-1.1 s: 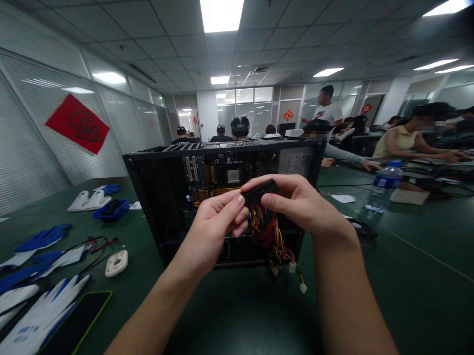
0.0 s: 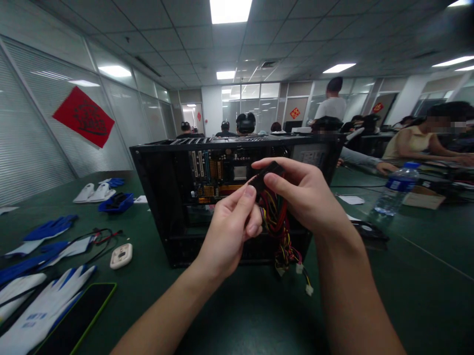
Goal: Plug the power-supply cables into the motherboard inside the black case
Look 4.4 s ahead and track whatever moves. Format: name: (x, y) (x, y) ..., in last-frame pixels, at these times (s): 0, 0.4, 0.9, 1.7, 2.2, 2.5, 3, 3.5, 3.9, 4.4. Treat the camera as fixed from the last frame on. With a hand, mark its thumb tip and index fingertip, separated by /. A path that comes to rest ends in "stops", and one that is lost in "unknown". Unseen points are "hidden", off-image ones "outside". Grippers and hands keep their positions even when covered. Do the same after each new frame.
multicolored power cable bundle with black connector: (271, 204) (271, 204) (273, 205) (265, 206) (260, 204) (248, 203) (251, 200) stops
left hand: (258, 186)/(260, 206) (258, 188)/(263, 205) (258, 187)/(261, 206) (252, 186)/(250, 211) (246, 183)/(244, 206) (237, 180)/(235, 201) (238, 180)/(234, 205) (244, 183)/(248, 206) (245, 185)/(247, 207) (248, 186)/(248, 214)
right hand: (262, 178)/(252, 168) (259, 179)/(251, 172) (261, 182)/(254, 174) (259, 184)/(252, 174) (251, 182)/(246, 173) (241, 178)/(237, 172) (241, 171)/(237, 171) (273, 159)/(244, 179) (269, 158)/(245, 181) (269, 163)/(253, 187)

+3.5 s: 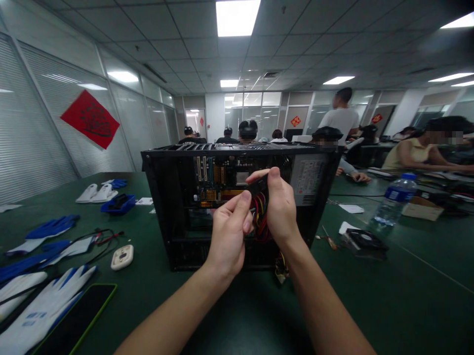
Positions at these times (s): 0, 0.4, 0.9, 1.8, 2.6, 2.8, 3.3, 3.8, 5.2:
multicolored power cable bundle with black connector: (259, 205) (258, 206) (257, 207) (256, 207) (256, 208) (256, 208) (254, 208) (250, 212) (247, 216)
left hand: (250, 189)/(253, 210) (251, 191)/(251, 212) (253, 192)/(252, 219) (251, 192)/(250, 220) (251, 192)/(251, 220) (251, 193)/(249, 221) (251, 192)/(252, 219) (255, 193)/(256, 206) (237, 201)/(238, 203)
right hand: (277, 167)/(248, 185) (274, 167)/(250, 187) (273, 171)/(257, 193) (275, 173)/(258, 193) (276, 173)/(258, 193) (274, 173)/(258, 194) (274, 173)/(259, 195) (270, 179)/(253, 195) (240, 187)/(245, 194)

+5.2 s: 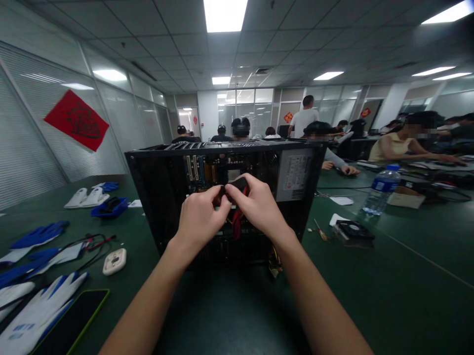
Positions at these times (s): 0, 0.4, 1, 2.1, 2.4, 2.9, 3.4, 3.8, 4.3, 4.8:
left hand: (226, 199)/(228, 202) (220, 206)/(220, 214) (228, 211)/(225, 216) (228, 210)/(222, 211) (230, 208)/(228, 214) (232, 210)/(232, 217) (229, 214)/(229, 221) (230, 211)/(229, 220) (228, 210)/(228, 217) (227, 209)/(227, 216)
right hand: (228, 185)/(234, 192) (238, 187)/(243, 190) (233, 200)/(238, 202) (233, 200)/(236, 203) (233, 199)/(236, 201) (235, 195)/(237, 198) (235, 197)/(237, 199) (235, 197)/(236, 200) (234, 197)/(236, 200) (229, 203)/(231, 206)

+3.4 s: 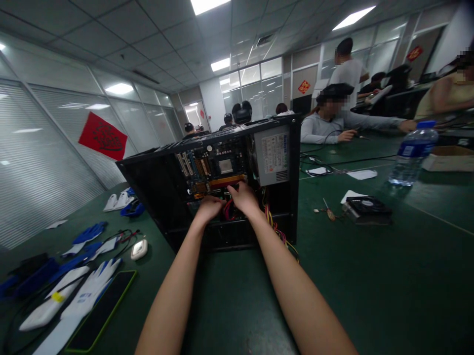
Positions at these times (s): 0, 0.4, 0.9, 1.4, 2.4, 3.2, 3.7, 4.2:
right hand: (229, 187)/(233, 188) (229, 187)/(232, 189) (229, 186)/(233, 189) (225, 193)/(228, 196) (226, 191)/(226, 197) (228, 193)/(227, 198) (226, 191)/(226, 195) (224, 190)/(226, 193)

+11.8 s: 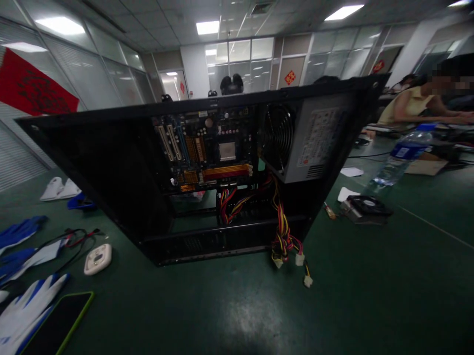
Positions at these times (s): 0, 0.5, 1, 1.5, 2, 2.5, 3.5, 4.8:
multicolored power cable bundle with black connector: (227, 204) (227, 204) (227, 204) (228, 199) (230, 198) (231, 202) (232, 199) (241, 206)

